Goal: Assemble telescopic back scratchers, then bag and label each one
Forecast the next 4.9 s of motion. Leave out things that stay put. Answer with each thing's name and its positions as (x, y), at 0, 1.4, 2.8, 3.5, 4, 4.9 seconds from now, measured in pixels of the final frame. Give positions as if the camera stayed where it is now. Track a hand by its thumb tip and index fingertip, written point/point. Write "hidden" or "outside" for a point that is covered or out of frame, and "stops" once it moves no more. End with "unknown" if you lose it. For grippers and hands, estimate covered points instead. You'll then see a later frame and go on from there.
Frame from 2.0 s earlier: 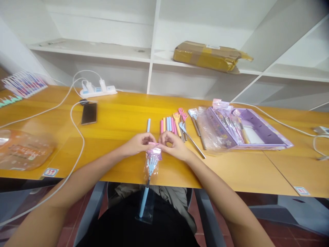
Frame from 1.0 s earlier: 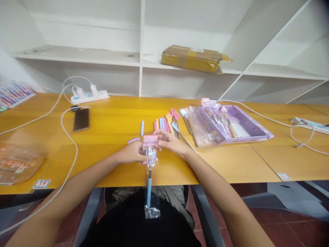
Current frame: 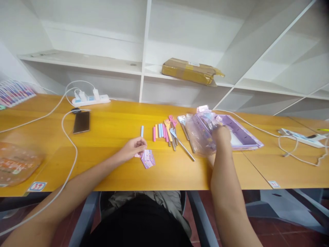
light blue handle grip: (142, 132) (146, 137) (146, 131) (147, 134) (149, 137) (148, 139)
telescopic metal rod with blue claw: (183, 145) (187, 147) (177, 128) (176, 131) (173, 134) (166, 139)
left hand: (149, 147)/(145, 147) (139, 139)/(139, 142) (138, 132)/(139, 133) (139, 135)/(142, 134) (142, 139)/(144, 138) (141, 140)/(143, 140)
right hand: (215, 129)/(214, 126) (179, 135)/(183, 137) (185, 120)/(184, 128) (186, 120)/(184, 129) (179, 124)/(172, 130) (169, 130)/(160, 137)

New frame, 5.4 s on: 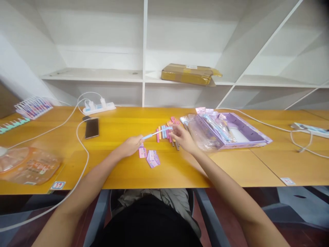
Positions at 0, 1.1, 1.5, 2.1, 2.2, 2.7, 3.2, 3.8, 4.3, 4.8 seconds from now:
light blue handle grip: (146, 138) (109, 162) (115, 159) (147, 159) (146, 160) (147, 165) (148, 169) (102, 159) (115, 159) (147, 164)
telescopic metal rod with blue claw: (162, 131) (189, 166) (187, 163) (168, 160) (166, 160) (166, 162) (163, 167) (178, 162) (181, 157) (161, 161)
left hand: (145, 140)/(141, 145) (108, 162)/(109, 161) (109, 161)/(110, 159) (140, 161)/(143, 159) (142, 161)/(144, 159) (146, 168)/(145, 169) (147, 170)/(149, 168) (98, 161)/(103, 157) (113, 161)/(115, 158) (144, 166)/(148, 163)
right hand: (169, 134)/(169, 127) (266, 171)/(257, 163) (253, 171)/(248, 171) (181, 163)/(177, 162) (176, 163)/(173, 164) (174, 163)/(172, 166) (172, 167)/(167, 167) (248, 165)/(244, 165) (237, 153)/(240, 152) (166, 167)/(163, 161)

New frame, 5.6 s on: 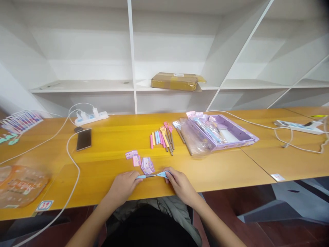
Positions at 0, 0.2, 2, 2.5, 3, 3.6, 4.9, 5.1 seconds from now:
light blue handle grip: (140, 177) (140, 176) (144, 170) (140, 172) (138, 169) (136, 177) hidden hidden
telescopic metal rod with blue claw: (156, 175) (156, 174) (162, 166) (155, 164) (151, 158) (147, 153) (148, 175) (149, 170)
clear plastic sleeve bag: hidden hidden hidden hidden (202, 135) hidden (119, 157) (118, 159)
left hand: (141, 179)/(137, 181) (138, 177)/(136, 180) (143, 172)/(145, 169) (139, 173)/(140, 173) (137, 171)/(140, 168) (135, 173)/(146, 179) (126, 164)/(125, 167) (128, 164)/(129, 165)
right hand: (167, 172)/(164, 176) (170, 170)/(169, 178) (169, 168)/(164, 162) (199, 147)/(197, 143) (208, 144)/(205, 138) (149, 217)/(132, 209) (157, 177)/(156, 180) (159, 173)/(157, 175)

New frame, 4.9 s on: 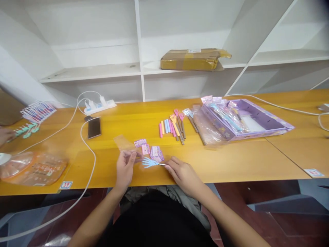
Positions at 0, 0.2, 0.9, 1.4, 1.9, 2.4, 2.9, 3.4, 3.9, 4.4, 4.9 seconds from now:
light blue handle grip: hidden hidden (170, 162) (167, 164) (164, 166) (163, 166) (162, 166) (163, 167) (164, 166) (163, 168) (158, 173)
telescopic metal rod with blue claw: (157, 163) (158, 159) (159, 159) (158, 162) (146, 156) (144, 154) (142, 156) (143, 156) (144, 153) (144, 153) (141, 155)
clear plastic sleeve bag: (126, 146) (126, 148) (128, 148) (133, 149) (132, 145) (131, 145) (126, 145) (132, 148) (136, 148) (136, 146) (132, 143)
left hand: (135, 153)/(134, 155) (137, 153)/(137, 154) (139, 154)/(141, 154) (144, 158)/(147, 158) (140, 154)/(142, 154) (138, 153)/(141, 153) (129, 149)/(140, 148) (130, 149)/(133, 145) (132, 149)/(132, 149) (133, 150)/(134, 149) (135, 151)/(134, 148)
right hand: (166, 166)/(165, 169) (168, 162)/(166, 164) (169, 163)/(166, 163) (168, 165)/(165, 166) (163, 167)/(162, 165) (163, 169)/(159, 167) (163, 169)/(158, 167) (164, 169)/(159, 167) (165, 169)/(160, 166) (164, 171)/(160, 167) (159, 175)/(157, 178)

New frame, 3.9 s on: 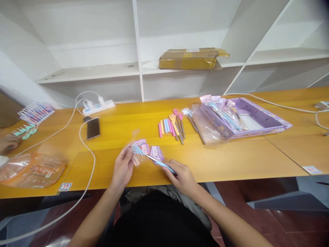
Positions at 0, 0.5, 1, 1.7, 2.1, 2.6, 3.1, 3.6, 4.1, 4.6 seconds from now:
light blue handle grip: (164, 166) (163, 168) (158, 172) (155, 168) (154, 167) (150, 162) (150, 163) (151, 163) (153, 162) (154, 165)
telescopic metal rod with blue claw: (143, 153) (144, 153) (141, 155) (135, 151) (136, 149) (135, 141) (136, 142) (137, 142) (140, 138) (142, 141)
clear plastic sleeve bag: (135, 148) (136, 146) (131, 143) (128, 146) (134, 147) (139, 149) (141, 150) (142, 150) (142, 144) (143, 145)
left hand: (131, 150)/(132, 149) (133, 150)/(134, 149) (134, 151)/(134, 148) (140, 154)/(138, 153) (147, 157)/(144, 153) (152, 162)/(151, 155) (151, 160)/(150, 155) (153, 162)/(151, 157) (160, 174)/(157, 159) (160, 174)/(158, 165)
right hand: (165, 168)/(160, 165) (164, 171)/(160, 167) (159, 175)/(157, 177) (162, 176)/(159, 167) (161, 177)/(164, 173) (154, 176)/(159, 163) (160, 180)/(162, 174) (162, 176)/(160, 176) (161, 171)/(162, 172) (160, 170)/(162, 171)

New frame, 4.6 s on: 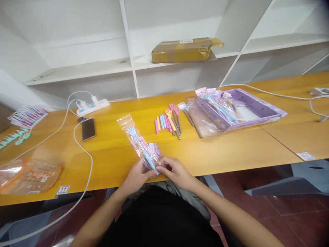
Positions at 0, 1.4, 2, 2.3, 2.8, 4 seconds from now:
light blue handle grip: (151, 163) (154, 206) (156, 206) (155, 207) (155, 206) (156, 199)
telescopic metal rod with blue claw: (137, 139) (150, 174) (152, 174) (151, 175) (151, 175) (153, 171)
clear plastic sleeve bag: (139, 143) (153, 188) (155, 188) (154, 189) (154, 188) (155, 182)
small pink label card: hidden hidden (162, 139) (155, 155) (151, 164) (155, 152)
left hand: (157, 171)/(155, 162) (149, 155)/(151, 148) (151, 152)/(150, 151) (148, 150)/(148, 154) (144, 145)/(143, 152) (152, 149)/(153, 144)
right hand: (157, 168)/(159, 168) (159, 147)/(158, 144) (167, 138)/(168, 142) (163, 155)/(163, 156) (158, 164)/(155, 165) (161, 149)/(162, 148)

